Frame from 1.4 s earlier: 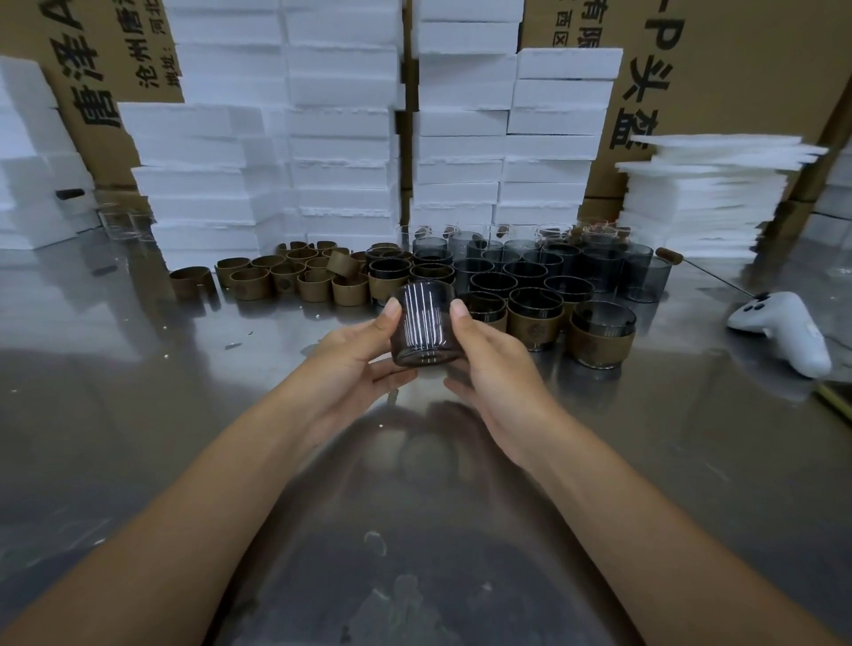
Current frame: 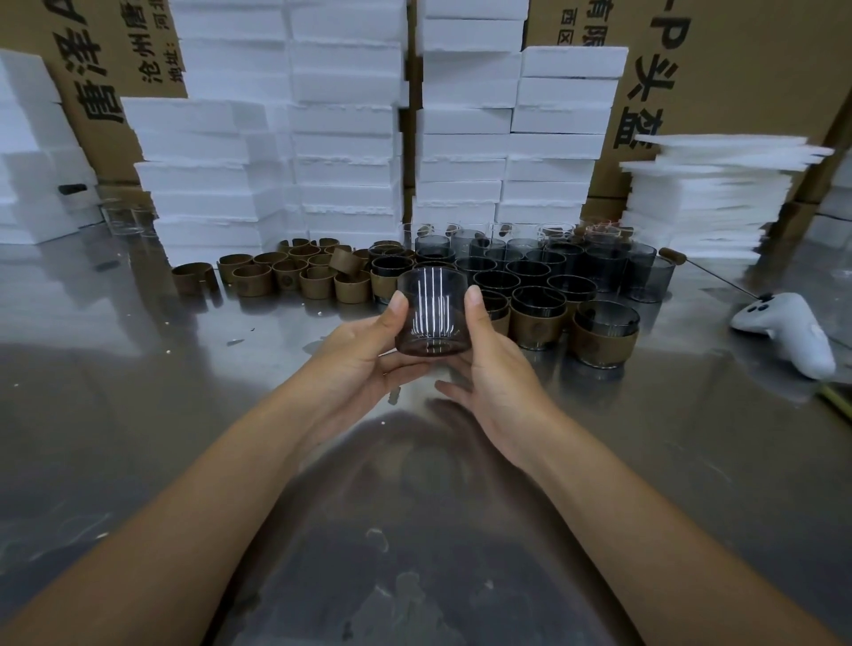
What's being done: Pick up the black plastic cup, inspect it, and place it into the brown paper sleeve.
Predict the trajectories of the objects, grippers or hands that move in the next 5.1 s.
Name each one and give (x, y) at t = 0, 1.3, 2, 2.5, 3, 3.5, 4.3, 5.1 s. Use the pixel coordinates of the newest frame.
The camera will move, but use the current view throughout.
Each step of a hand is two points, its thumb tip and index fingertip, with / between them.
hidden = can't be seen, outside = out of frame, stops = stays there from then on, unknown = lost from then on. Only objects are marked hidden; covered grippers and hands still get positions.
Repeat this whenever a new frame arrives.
smoky black cup: (433, 310) (439, 311) (434, 313) (450, 320) (427, 304) (450, 307) (444, 317) (451, 314)
brown paper sleeve: (351, 288) (351, 288) (351, 288) (351, 288) (351, 288) (351, 288) (349, 295) (385, 287)
left hand: (407, 293)/(448, 312) (416, 304)/(437, 305) (411, 301)/(447, 307) (449, 327)/(444, 290) (422, 310)/(429, 313) (371, 286)/(383, 284) (358, 297)/(338, 301) (398, 299)/(370, 256)
right hand: (466, 290)/(417, 311) (461, 286)/(426, 305) (459, 297)/(434, 301) (473, 294)/(441, 315) (437, 299)/(416, 326) (455, 302)/(450, 322) (453, 313)/(448, 332) (458, 304)/(446, 325)

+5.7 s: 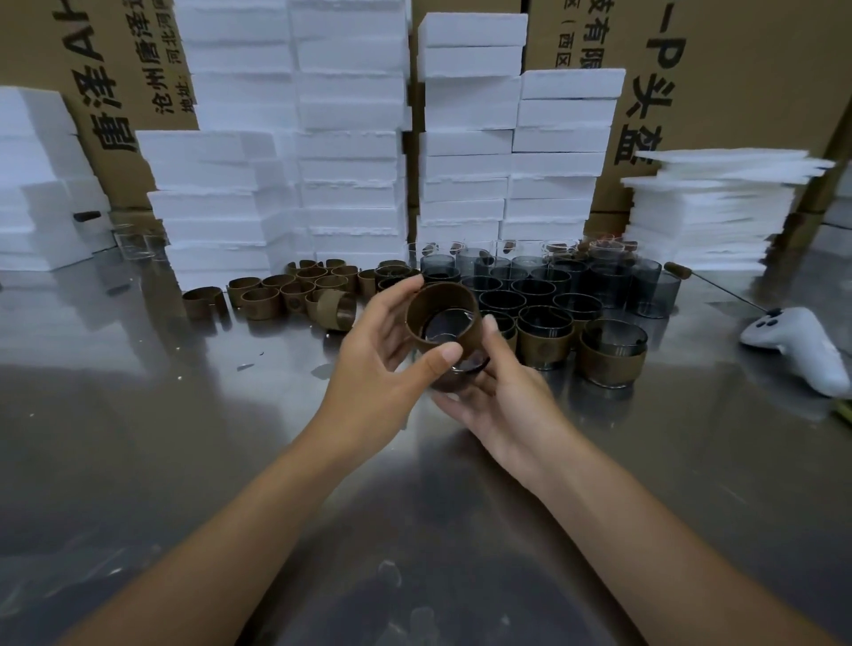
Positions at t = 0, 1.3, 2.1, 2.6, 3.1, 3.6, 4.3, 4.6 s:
smoky black cup: (454, 349) (456, 357) (451, 357) (452, 355) (448, 341) (450, 333) (453, 328) (455, 350)
brown paper sleeve: (443, 318) (458, 328) (456, 331) (454, 329) (448, 325) (449, 330) (449, 330) (447, 345)
left hand: (456, 355)/(433, 283) (452, 341)/(458, 310) (436, 334)/(456, 325) (435, 323)/(458, 322) (428, 330)/(429, 309) (428, 348)/(442, 330) (432, 349)/(439, 313) (448, 385)/(440, 297)
right hand: (475, 318)/(439, 342) (469, 321)/(460, 326) (470, 334)/(451, 337) (483, 318)/(448, 324) (490, 306)/(432, 335) (489, 308)/(437, 326) (474, 312)/(436, 323) (482, 307)/(433, 323)

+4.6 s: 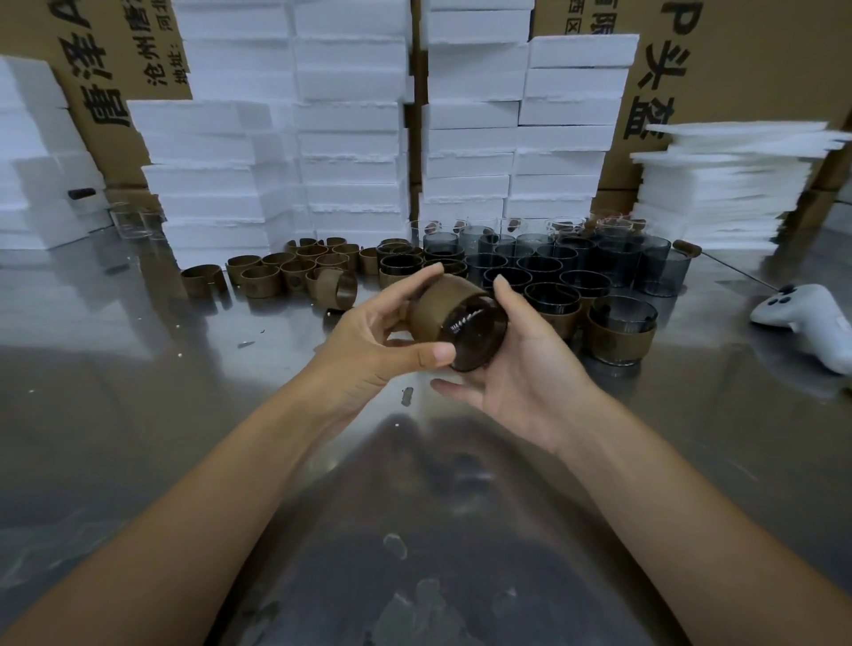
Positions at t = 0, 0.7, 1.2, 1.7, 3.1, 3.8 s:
smoky black cup: (461, 325) (445, 315) (465, 358) (528, 343) (511, 315) (511, 315)
brown paper sleeve: (453, 318) (445, 314) (465, 359) (528, 347) (515, 325) (515, 325)
left hand: (454, 359)/(446, 269) (422, 317)/(425, 290) (419, 309)/(426, 298) (380, 304)/(390, 294) (402, 322)/(414, 314) (402, 322)/(415, 316)
right hand: (489, 280)/(438, 298) (442, 323)/(461, 276) (436, 367)/(488, 278) (502, 345)/(569, 266) (653, 270)/(674, 245) (627, 288)/(653, 287)

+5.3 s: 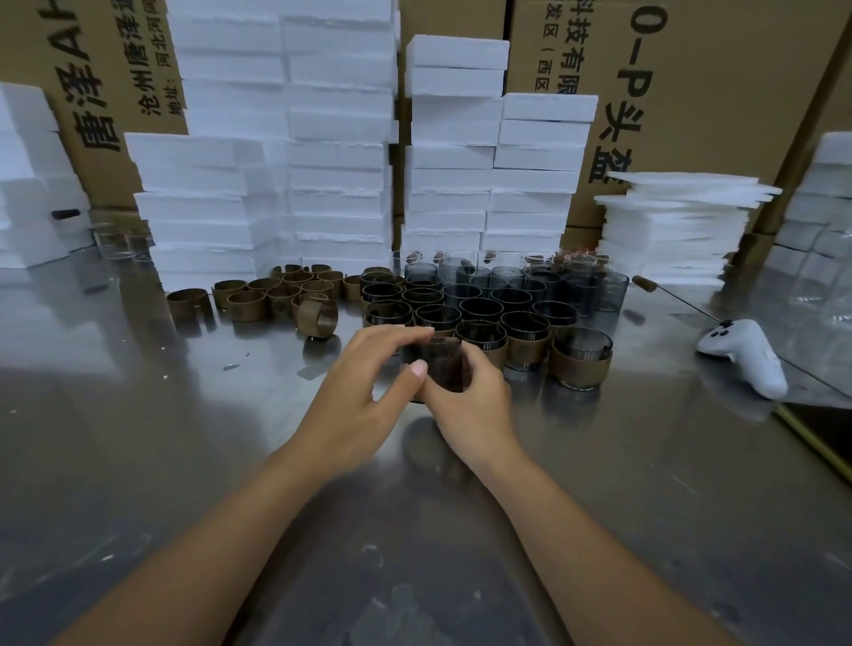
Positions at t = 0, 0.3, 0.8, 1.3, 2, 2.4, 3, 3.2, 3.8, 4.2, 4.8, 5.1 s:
smoky black cup: (434, 366) (438, 365) (431, 365) (433, 374) (447, 365) (429, 366) (428, 375) (438, 372) (439, 371) (413, 369) (405, 354) (412, 356)
left hand: (421, 361)/(437, 328) (415, 361)/(422, 321) (415, 363)/(419, 319) (444, 369)/(459, 337) (423, 365)/(426, 331) (416, 357)/(419, 323) (430, 357)/(454, 337) (420, 352)/(446, 347) (413, 354)/(419, 330) (426, 368)/(413, 332) (420, 360)/(398, 309) (429, 369)/(409, 311)
right hand: (405, 374)/(421, 348) (407, 366)/(426, 338) (396, 384)/(423, 339) (399, 383)/(421, 340) (409, 369)/(445, 340) (399, 378)/(417, 339) (395, 386)/(406, 344) (399, 378)/(417, 349) (404, 369)/(426, 344) (389, 386)/(401, 340) (438, 353)/(427, 347) (437, 343)/(420, 349)

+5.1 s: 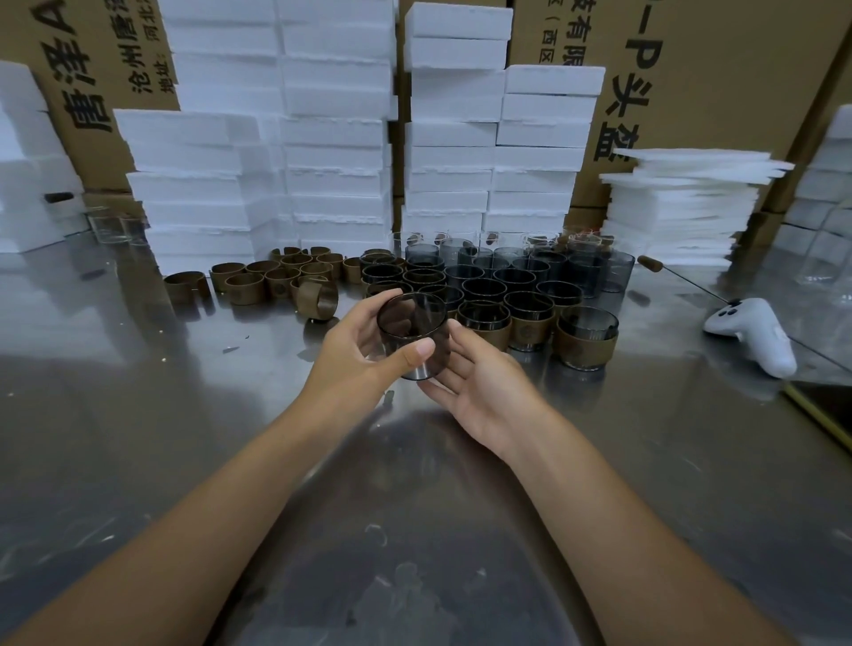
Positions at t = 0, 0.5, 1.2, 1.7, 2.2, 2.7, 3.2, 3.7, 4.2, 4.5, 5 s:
smoky black cup: (414, 334) (416, 332) (415, 337) (418, 334) (411, 333) (412, 335) (413, 331) (404, 336) (409, 330) (404, 322) (404, 318)
left hand: (432, 348)/(411, 290) (432, 344)/(413, 286) (432, 355)/(411, 293) (428, 348)/(412, 291) (418, 346)/(406, 287) (429, 356)/(409, 287) (420, 343)/(407, 286) (405, 315)/(403, 297) (412, 326)/(422, 311) (396, 307)/(423, 310) (381, 293)/(418, 302)
right hand: (439, 323)/(422, 329) (440, 320)/(398, 330) (441, 328)/(419, 345) (442, 325)/(410, 320) (444, 323)/(388, 351) (437, 326)/(423, 341) (440, 320)/(403, 328) (415, 304)/(397, 314) (412, 310)/(402, 317) (424, 304)/(412, 309) (431, 300)/(389, 320)

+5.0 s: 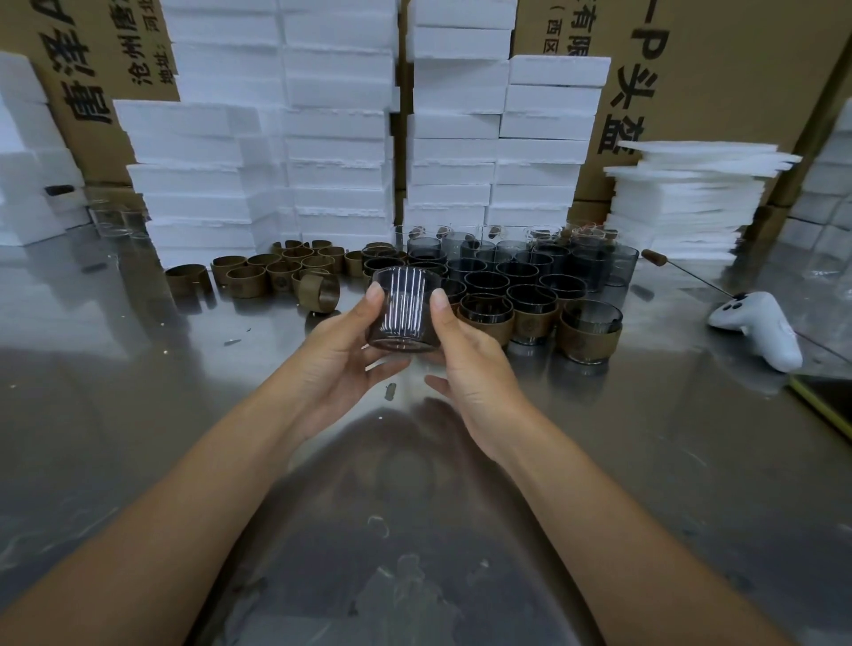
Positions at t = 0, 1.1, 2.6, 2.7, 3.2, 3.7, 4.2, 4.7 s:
smoky black cup: (406, 309) (415, 306) (432, 321) (427, 327) (416, 310) (422, 312) (429, 305) (421, 320)
left hand: (384, 284)/(420, 293) (400, 295)/(426, 299) (405, 314)/(405, 307) (412, 321)/(410, 308) (390, 300)/(396, 279) (420, 329)/(419, 303) (402, 299)/(422, 331) (337, 305)/(288, 297)
right hand: (434, 291)/(392, 311) (439, 293)/(415, 298) (421, 301)/(438, 287) (415, 307)/(440, 288) (437, 298)/(439, 280) (451, 285)/(422, 310) (429, 305)/(427, 314) (426, 313)/(420, 322)

